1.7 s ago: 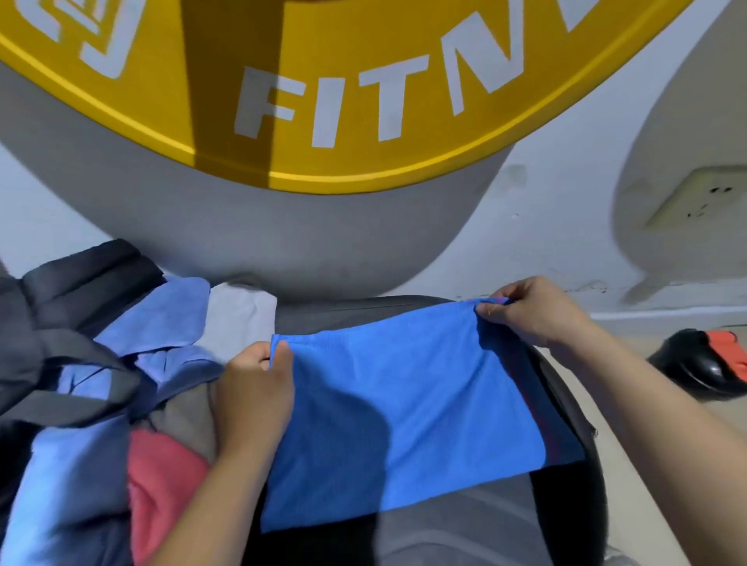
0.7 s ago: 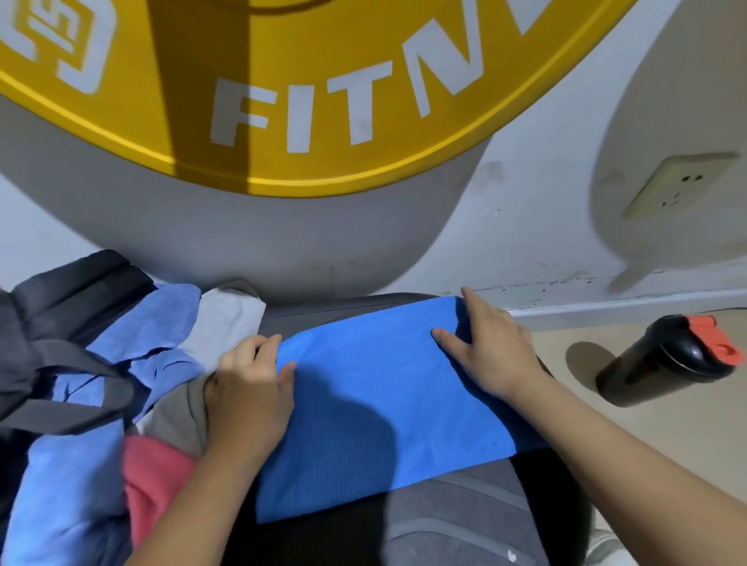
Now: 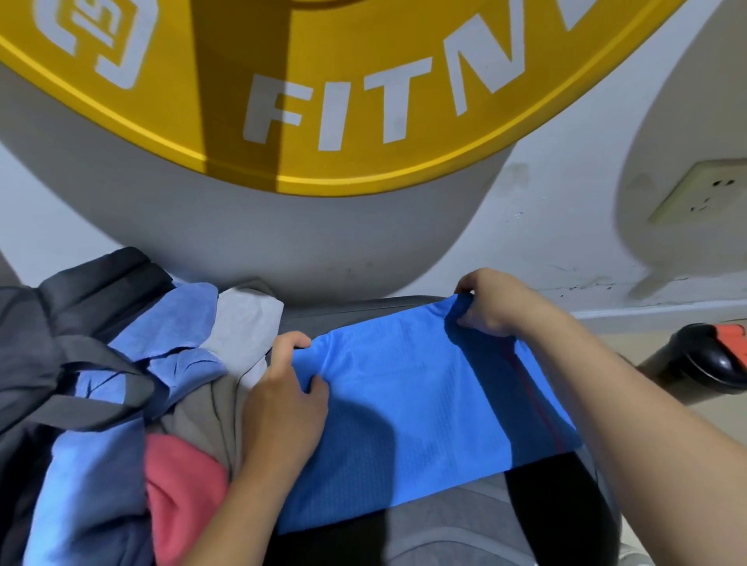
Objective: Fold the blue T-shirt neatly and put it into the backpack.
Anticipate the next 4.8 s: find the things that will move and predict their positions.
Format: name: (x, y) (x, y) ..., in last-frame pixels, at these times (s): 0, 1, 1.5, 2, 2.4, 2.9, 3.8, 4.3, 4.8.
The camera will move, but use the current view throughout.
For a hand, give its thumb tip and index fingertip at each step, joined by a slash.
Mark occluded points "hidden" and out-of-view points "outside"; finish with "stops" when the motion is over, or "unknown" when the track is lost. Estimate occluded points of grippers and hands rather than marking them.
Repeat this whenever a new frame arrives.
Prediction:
bright blue T-shirt: (420, 408) (397, 502) (415, 545) (412, 537) (418, 532) (408, 561) (392, 486) (386, 476) (385, 472)
left hand: (315, 378)/(310, 347) outside (376, 503)/(398, 461) outside outside outside (306, 433)/(288, 476) (303, 420)/(293, 429) (412, 484)/(394, 435)
right hand: (464, 312)/(455, 304) outside outside outside outside outside (456, 395)/(468, 425) (449, 382)/(465, 404) (447, 386)/(460, 398)

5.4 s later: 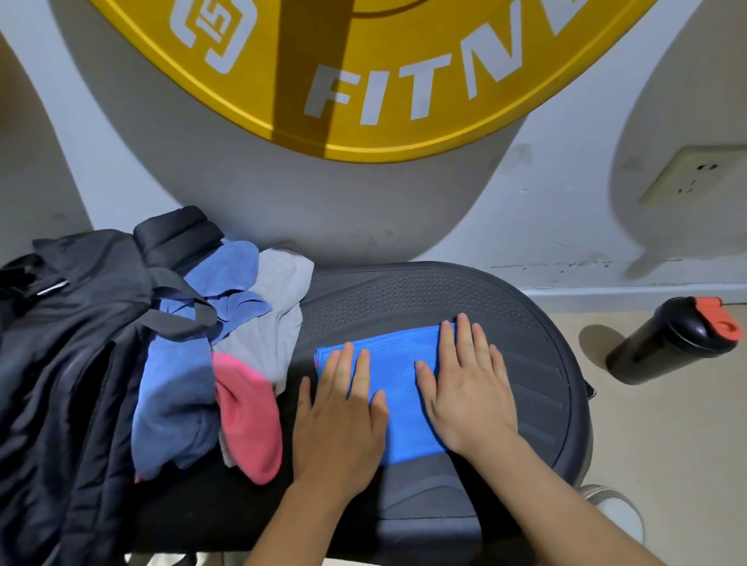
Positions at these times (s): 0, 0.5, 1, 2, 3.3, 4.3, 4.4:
bright blue T-shirt: (397, 397) (401, 393) (412, 397) (445, 302) (440, 491) (437, 428) (436, 426)
left hand: (377, 398)/(361, 367) (395, 448)/(411, 417) (378, 361)/(363, 321) (408, 321)/(426, 315) (385, 388)/(380, 385) (378, 405)/(361, 440) (379, 400)/(362, 439)
right hand: (426, 361)/(449, 319) (438, 364)/(471, 322) (439, 352)/(448, 344) (502, 341)/(502, 326) outside/(452, 536) (482, 422)/(468, 422) (480, 406)/(476, 415)

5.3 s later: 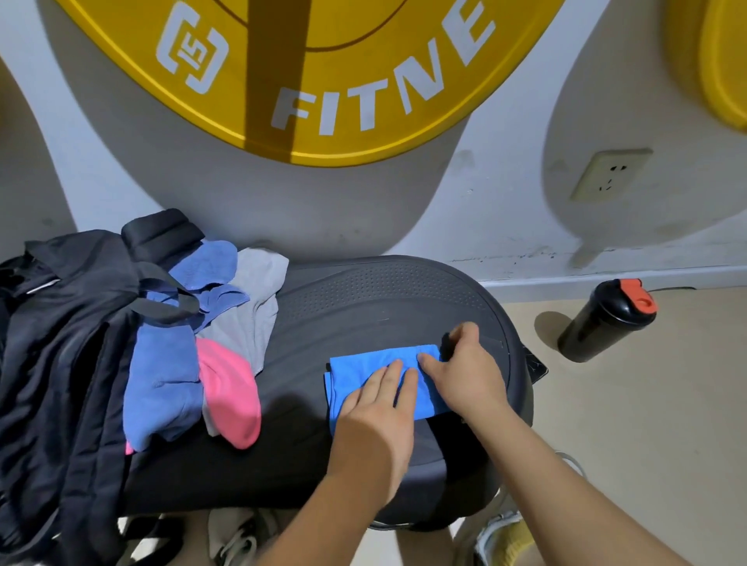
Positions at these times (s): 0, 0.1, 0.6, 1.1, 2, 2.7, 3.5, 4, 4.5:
bright blue T-shirt: (388, 385) (385, 383) (404, 404) outside hidden outside (103, 281) outside outside
black backpack: (56, 385) (56, 385) (56, 385) (56, 385) (56, 385) (92, 412) (115, 375) (80, 392) (99, 389)
left hand: (397, 425)/(405, 383) (401, 415)/(405, 383) (415, 359)/(418, 363) (392, 393)/(371, 375) unknown
right hand: (425, 351)/(446, 346) (417, 354)/(428, 317) (425, 336)/(417, 345) (401, 401)/(403, 419) unknown

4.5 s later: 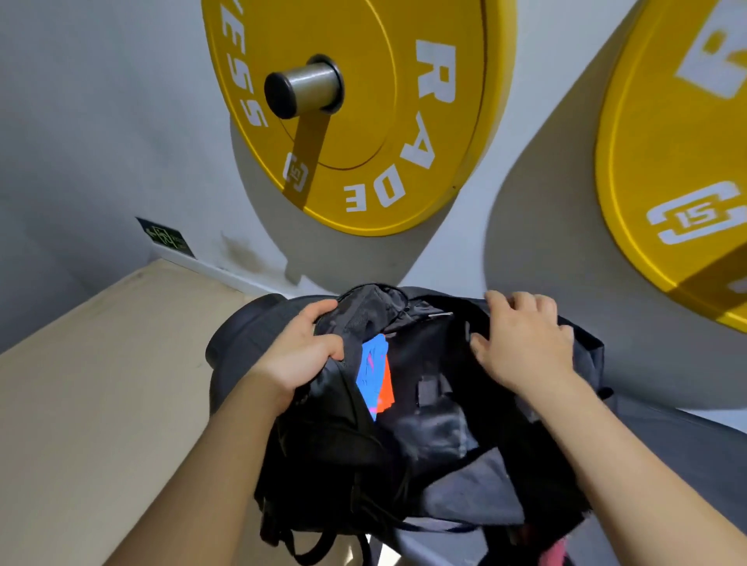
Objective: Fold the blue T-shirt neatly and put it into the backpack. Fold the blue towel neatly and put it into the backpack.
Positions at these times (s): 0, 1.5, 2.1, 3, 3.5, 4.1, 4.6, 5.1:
black backpack: (391, 414) (321, 386) (314, 382) (313, 470) stops
soft blue towel: (495, 446) (495, 446) (468, 418) (490, 379) (485, 406) (524, 343) hidden hidden
left hand: (340, 354)/(342, 304) (484, 429)/(488, 415) (408, 389)/(443, 364) (458, 430)/(450, 389) (484, 359)/(520, 359) (432, 136)/(516, 84) unknown
right hand: (474, 329)/(493, 297) (513, 443)/(526, 386) (497, 399)/(493, 381) (466, 409)/(461, 418) (538, 364)/(528, 350) outside/(743, 255) unknown

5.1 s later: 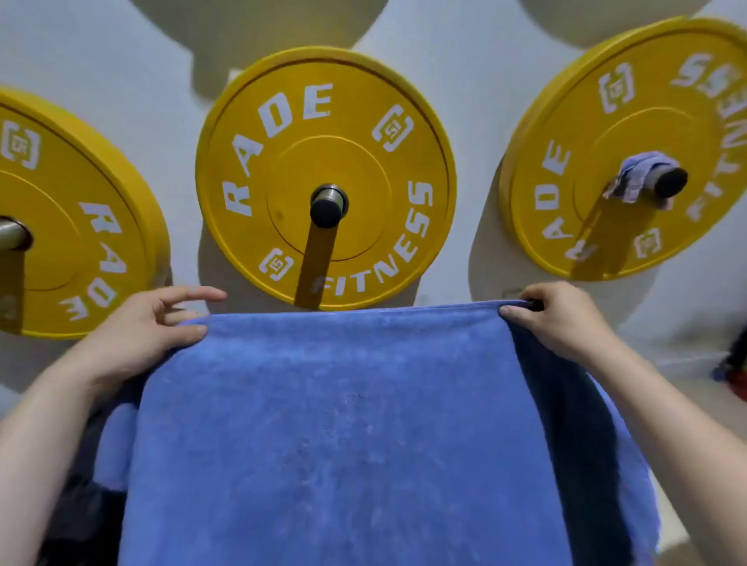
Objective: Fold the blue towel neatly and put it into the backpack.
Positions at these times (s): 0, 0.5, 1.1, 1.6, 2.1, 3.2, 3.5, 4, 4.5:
soft blue towel: (362, 449) (346, 470) (348, 460) (359, 443) (369, 433) (343, 450) (324, 446) (293, 435) (282, 439)
left hand: (209, 332)/(229, 305) (280, 402)/(276, 401) (293, 410)/(293, 406) (389, 378)/(387, 383) (416, 377)/(415, 375) (251, 415)/(239, 419) (216, 419)/(217, 417) (244, 421)/(233, 403) (201, 391)/(202, 402)
right hand: (500, 304)/(518, 320) (440, 376)/(438, 383) (436, 371)/(438, 381) (439, 365)/(444, 374) (463, 371)/(461, 395) (336, 393)/(327, 382) (240, 432)/(224, 417) (239, 388)/(245, 388) (224, 384)/(230, 384)

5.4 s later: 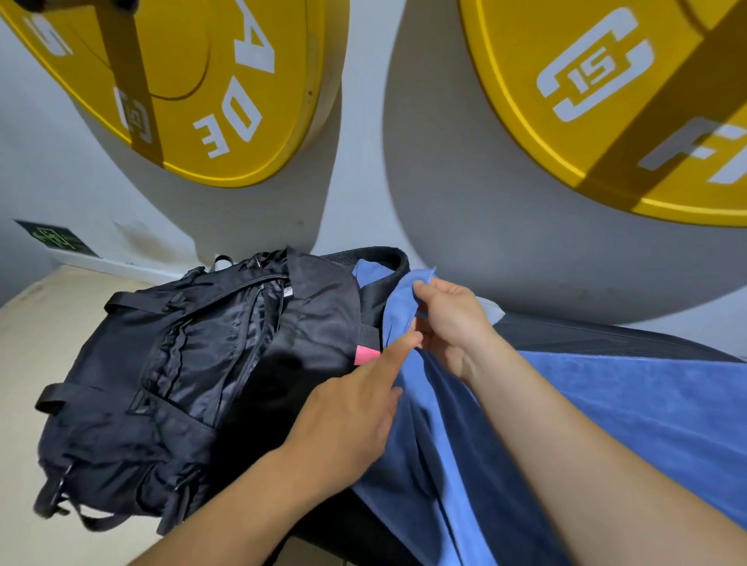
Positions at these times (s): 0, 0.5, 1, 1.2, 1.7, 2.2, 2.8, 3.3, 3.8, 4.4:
soft blue towel: (508, 455) (597, 498) (708, 515) (708, 535) (676, 491) (702, 521) (702, 556) outside outside outside
left hand: (406, 387)/(425, 324) (482, 473)/(532, 393) outside (610, 407)/(622, 385) (541, 339)/(528, 341) outside/(653, 563) outside (676, 408)/(720, 411) (696, 376)/(726, 379) outside
right hand: (416, 292)/(408, 293) (470, 305)/(448, 296) (745, 349)/(737, 356) outside outside outside outside outside outside outside

